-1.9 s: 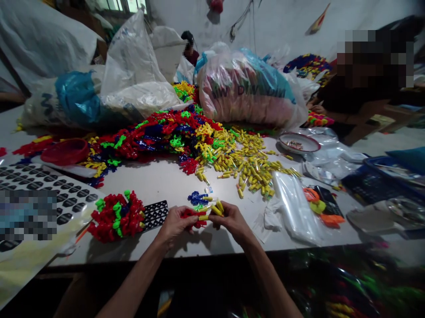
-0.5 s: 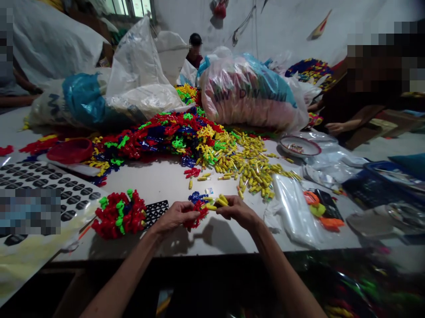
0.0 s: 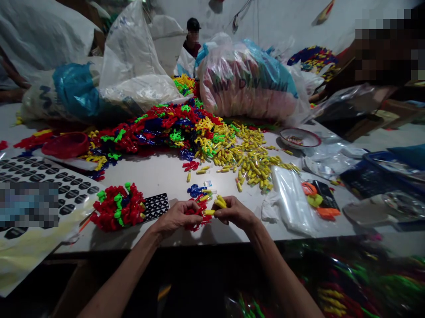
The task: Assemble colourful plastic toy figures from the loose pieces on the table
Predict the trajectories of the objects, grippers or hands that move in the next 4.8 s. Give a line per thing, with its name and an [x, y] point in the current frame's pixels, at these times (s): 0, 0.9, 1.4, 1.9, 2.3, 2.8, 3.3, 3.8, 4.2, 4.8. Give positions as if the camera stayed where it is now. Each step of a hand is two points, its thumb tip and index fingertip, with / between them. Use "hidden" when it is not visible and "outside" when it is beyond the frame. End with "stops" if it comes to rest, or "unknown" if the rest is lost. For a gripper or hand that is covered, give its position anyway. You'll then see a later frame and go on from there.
handful of yellow plastic pegs: [220, 202] [219, 196] [223, 196] [228, 196] [223, 209] [224, 220] [225, 220] [230, 209] [230, 212] [240, 196]
red plastic figure: [197, 213] [199, 201] [192, 198] [195, 203] [199, 202] [199, 202] [199, 202] hidden hidden hidden
red plastic figure: hidden hidden hidden hidden [204, 217] [202, 223] [202, 226] [209, 216] [207, 220] [208, 212]
left hand: [204, 218]/[200, 218] [206, 206]/[200, 210] [193, 187]/[194, 190] [194, 200]/[193, 195] [208, 211]/[206, 203] [206, 220]/[206, 215] [210, 224]/[210, 223] [215, 208]/[217, 209] [213, 212]/[216, 213] [195, 169]/[198, 166]
right hand: [216, 215]/[216, 213] [213, 207]/[213, 203] [219, 200]/[222, 202] [223, 199]/[226, 202] [213, 211]/[216, 214] [218, 223]/[223, 230] [214, 227]/[219, 233] [222, 214]/[222, 219] [219, 217]/[220, 221] [233, 197]/[230, 195]

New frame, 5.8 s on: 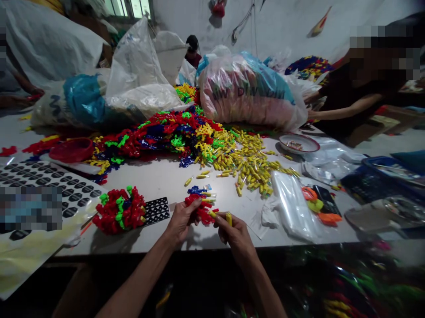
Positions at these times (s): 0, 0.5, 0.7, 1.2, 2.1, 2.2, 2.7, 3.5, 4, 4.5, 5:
handful of yellow plastic pegs: [228, 218] [227, 218] [226, 216] [216, 180] [220, 190] [221, 196] [225, 204] [218, 198] hidden hidden hidden
red plastic figure: [201, 212] [205, 216] [203, 215] [210, 217] [210, 217] [210, 217] hidden hidden hidden hidden hidden
blue plastic figure: [187, 163] [187, 163] [187, 163] [187, 163] [200, 195] [201, 201] [204, 215] [198, 205] [194, 198] [194, 198] hidden
red plastic figure: hidden hidden hidden hidden [193, 163] [193, 163] [193, 163] [193, 163] [195, 164] [206, 181] [195, 200]
left hand: [203, 198]/[203, 206] [204, 206]/[206, 209] [206, 203]/[207, 207] [187, 173]/[185, 170] [208, 197]/[209, 199] [208, 202]/[208, 203] [210, 206]/[214, 211] [204, 202]/[200, 211] [195, 162]/[190, 158] [204, 177]/[204, 176] [203, 197]/[201, 189]
right hand: [217, 215]/[213, 216] [214, 218]/[213, 214] [211, 215]/[211, 213] [213, 180]/[211, 182] [218, 194]/[220, 197] [219, 201]/[219, 201] [221, 211]/[219, 208] [212, 201]/[212, 205] [204, 176]/[201, 179] [221, 177]/[224, 181] [216, 194]/[214, 193]

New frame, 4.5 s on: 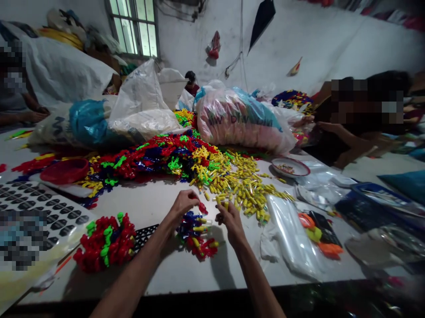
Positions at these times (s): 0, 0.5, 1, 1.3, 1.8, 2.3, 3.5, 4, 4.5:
red plastic figure: [201, 208] [189, 231] [196, 255] [199, 258] [199, 254] [200, 253] [205, 249] [205, 249] hidden
green plastic figure: hidden hidden hidden hidden hidden hidden [181, 178] [203, 227] [192, 238]
yellow plastic figure: hidden hidden hidden hidden hidden hidden hidden [187, 214] [176, 230]
left hand: [200, 203]/[199, 201] [198, 228]/[196, 217] [200, 260]/[203, 250] [201, 265]/[202, 257] [199, 260]/[203, 255] [200, 260]/[203, 255] [189, 193]/[193, 186] [200, 214]/[201, 216] [191, 229]/[188, 228]
right hand: [217, 204]/[220, 208] [211, 224]/[210, 223] [215, 256]/[210, 255] [216, 254]/[211, 256] [215, 252]/[210, 254] [210, 255]/[206, 256] unknown

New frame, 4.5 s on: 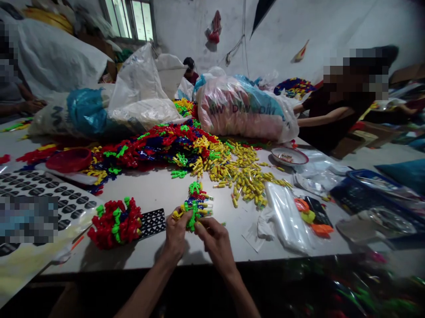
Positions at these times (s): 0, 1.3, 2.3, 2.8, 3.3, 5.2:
green plastic figure: [195, 216] [190, 222] [179, 226] stops
yellow plastic figure: [179, 212] [177, 205] [191, 241] [195, 241] [209, 205] [209, 205]
green plastic figure: [195, 187] [195, 187] [195, 187] [195, 187] [195, 187] [200, 205]
left hand: [194, 210]/[191, 209] [188, 211]/[183, 207] [200, 251]/[203, 251] [202, 254]/[205, 255] [193, 196]/[192, 194] unknown
right hand: [200, 221]/[198, 221] [213, 211]/[213, 207] [204, 234]/[205, 222] [205, 237]/[208, 230] [215, 203]/[215, 198] [210, 200]/[215, 200]

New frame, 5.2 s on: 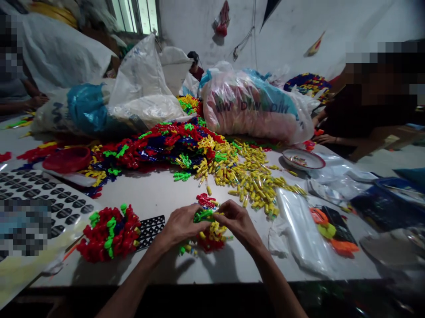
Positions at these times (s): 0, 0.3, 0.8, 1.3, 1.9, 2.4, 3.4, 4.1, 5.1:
green plastic figure: [204, 214] [204, 235] [204, 235] [204, 235] [204, 235] [204, 235] [204, 235] hidden hidden
green plastic figure: [181, 176] [184, 174] [187, 191] [204, 216] [207, 220] [201, 200] hidden hidden hidden
yellow plastic figure: hidden hidden hidden hidden hidden hidden [197, 178] [196, 208] [196, 209]
right hand: [216, 211]/[221, 210] [212, 189]/[212, 188] [224, 199]/[227, 198] [217, 224]/[216, 217] [218, 223]/[216, 223] [216, 205]/[213, 211] [220, 191]/[219, 193] [210, 225]/[205, 222] [210, 219]/[208, 233]

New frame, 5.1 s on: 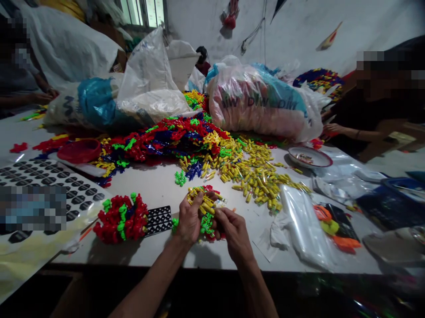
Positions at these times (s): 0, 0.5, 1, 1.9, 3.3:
yellow plastic figure: [201, 201] [200, 210] [200, 210] hidden hidden
green plastic figure: [180, 178] [183, 175] [185, 189] [205, 225] [215, 212]
left hand: [205, 192]/[206, 192] [186, 177]/[181, 171] [189, 185]/[189, 187] [209, 224]/[209, 218] unknown
right hand: [215, 209]/[213, 222] [224, 183]/[222, 182] [217, 183]/[217, 184] [217, 214]/[219, 218] [224, 200]/[228, 200]

